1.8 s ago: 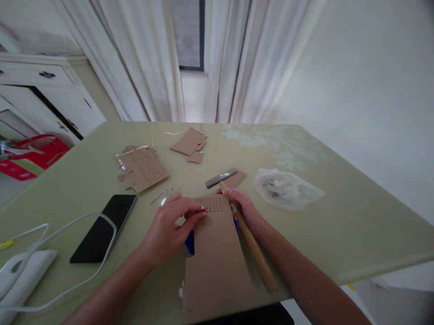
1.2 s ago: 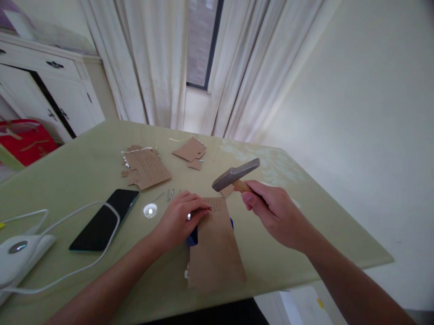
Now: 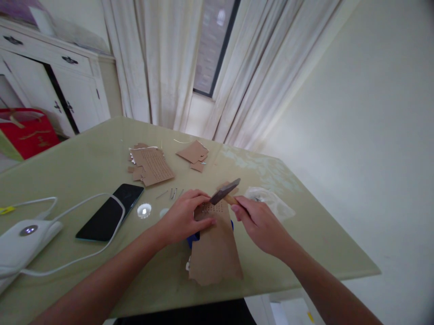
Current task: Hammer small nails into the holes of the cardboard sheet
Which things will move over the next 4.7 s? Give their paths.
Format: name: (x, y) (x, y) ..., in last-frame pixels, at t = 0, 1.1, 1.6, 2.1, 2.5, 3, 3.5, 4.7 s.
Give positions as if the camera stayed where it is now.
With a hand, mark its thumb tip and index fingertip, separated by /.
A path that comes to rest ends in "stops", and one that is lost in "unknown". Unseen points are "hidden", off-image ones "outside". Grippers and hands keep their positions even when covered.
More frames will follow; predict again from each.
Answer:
wooden-handled hammer: (250, 215) (243, 227) (233, 234) (233, 234) (233, 234) (233, 233) (248, 225) (260, 236)
left hand: (215, 219)/(213, 205) (159, 191)/(156, 196) (202, 205)/(200, 207) (205, 207)/(206, 209) (206, 208)/(207, 210) (204, 209)/(207, 211) (206, 210)/(207, 213) (211, 217)/(207, 214)
right hand: (233, 205)/(237, 217) (232, 191)/(224, 197) (222, 196)/(214, 205) (222, 196)/(215, 203) (222, 196)/(215, 203) (223, 196)/(215, 203) (239, 192)/(231, 199) (227, 208)/(235, 221)

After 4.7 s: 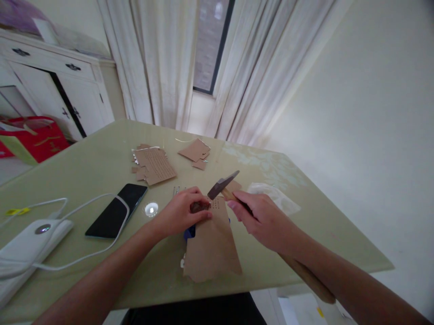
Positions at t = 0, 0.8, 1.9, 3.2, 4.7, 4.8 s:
wooden-handled hammer: (261, 231) (254, 219) (246, 225) (239, 231) (262, 244) (265, 238)
small metal nail: (210, 205) (201, 209) stops
small metal nail: hidden hidden (189, 187) (209, 206) stops
left hand: (212, 213)/(208, 211) (197, 188)/(196, 182) (189, 188)/(190, 187) (207, 207)/(210, 209) (211, 209)/(210, 213) (211, 209)/(211, 212)
right hand: (227, 204)/(236, 217) (236, 185)/(232, 193) (233, 188)/(224, 194) (224, 195)/(221, 208) (228, 207)/(240, 226) (230, 204)/(242, 223)

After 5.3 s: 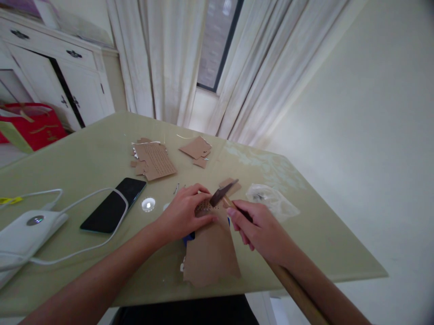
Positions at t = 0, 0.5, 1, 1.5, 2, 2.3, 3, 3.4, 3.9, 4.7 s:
wooden-handled hammer: (263, 250) (258, 232) (247, 226) (247, 228) stops
small metal nail: hidden hidden hidden (182, 176) (218, 192) (216, 201) (216, 203) stops
left hand: (215, 217)/(212, 204) (203, 194)/(204, 188) (177, 188)/(171, 191) (181, 180)/(176, 181) (214, 191)/(212, 192) (212, 200)/(212, 198) (213, 205)/(214, 206) stops
right hand: (227, 208)/(237, 229) (232, 192)/(228, 200) (238, 190)/(228, 192) (237, 190)/(226, 193) (236, 191)/(224, 194) stops

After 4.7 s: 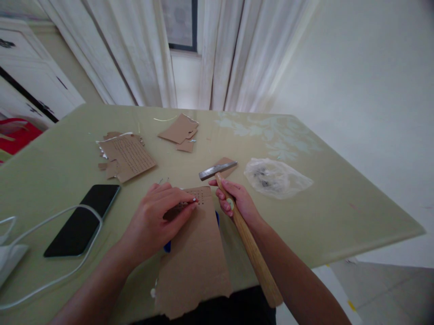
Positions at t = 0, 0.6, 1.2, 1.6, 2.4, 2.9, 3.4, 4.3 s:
wooden-handled hammer: (241, 224) (258, 239) (291, 267) (273, 265) (262, 263) (250, 214) (247, 215) (233, 229)
small metal nail: (196, 201) (198, 202) (198, 203) (198, 205) (192, 207) (188, 209) (188, 209) hidden
left hand: (193, 204)/(195, 206) (195, 204)/(198, 205) (196, 205)/(199, 207) (196, 207)/(198, 210) (204, 216)/(200, 198) (163, 175)/(168, 174) (152, 182)/(153, 185) (191, 203)/(195, 204)
right hand: (220, 180)/(211, 184) (224, 189)/(219, 200) (223, 201)/(243, 228) (221, 201)/(238, 228) (210, 210)/(227, 235) (221, 173)/(215, 180) (224, 175)/(216, 176) (208, 187)/(207, 199)

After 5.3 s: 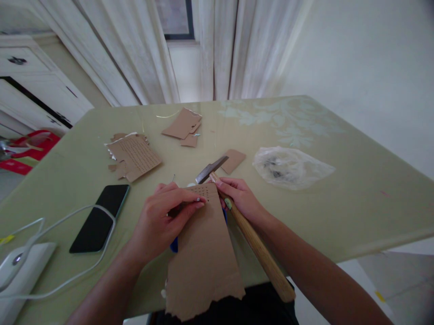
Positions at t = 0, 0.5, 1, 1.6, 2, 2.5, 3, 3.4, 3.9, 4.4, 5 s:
wooden-handled hammer: (242, 224) (243, 224) (243, 224) (244, 224) (263, 225) (297, 292) (292, 292) (286, 282) (275, 268) (262, 210) (262, 214)
small metal nail: (174, 178) (174, 178) (174, 178) (174, 178) (174, 178) (174, 178) (174, 178) (174, 178) (174, 178) (174, 178) (163, 165)
left hand: (199, 202)/(203, 203) (198, 202)/(203, 204) (199, 203)/(203, 204) (202, 203)/(204, 205) (205, 203)/(207, 204) (205, 201)/(209, 202) (206, 200)/(209, 203) (206, 201)/(208, 204) (214, 213)/(209, 189) (161, 168)/(166, 169) (161, 170)/(162, 163)
right hand: (214, 181)/(214, 194) (213, 182)/(214, 194) (213, 182)/(214, 194) (214, 181)/(212, 192) (231, 175)/(223, 180) (224, 206)/(246, 240) (222, 207)/(246, 240) (223, 205)/(242, 235) (221, 205)/(237, 232) (229, 165)/(222, 173) (232, 169)/(224, 172)

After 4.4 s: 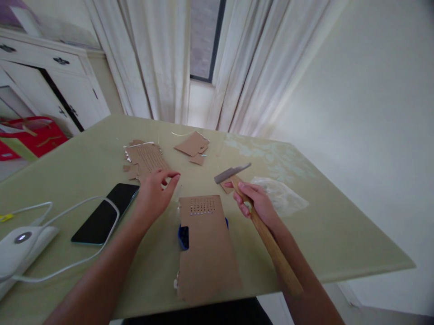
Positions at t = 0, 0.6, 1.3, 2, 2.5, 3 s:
wooden-handled hammer: (258, 223) (255, 230) (253, 233) (252, 233) (251, 232) (295, 248)
small metal nail: (179, 190) (178, 175) (213, 206) (215, 208) (216, 208) (218, 205)
left hand: (179, 177)/(179, 179) (177, 178)/(176, 173) (215, 207)/(212, 208) (214, 209)/(214, 209) stops
right hand: (237, 184)/(229, 190) (236, 188)/(227, 191) (234, 190)/(224, 194) (233, 191)/(223, 195) (233, 191)/(223, 195) (255, 198)/(249, 213)

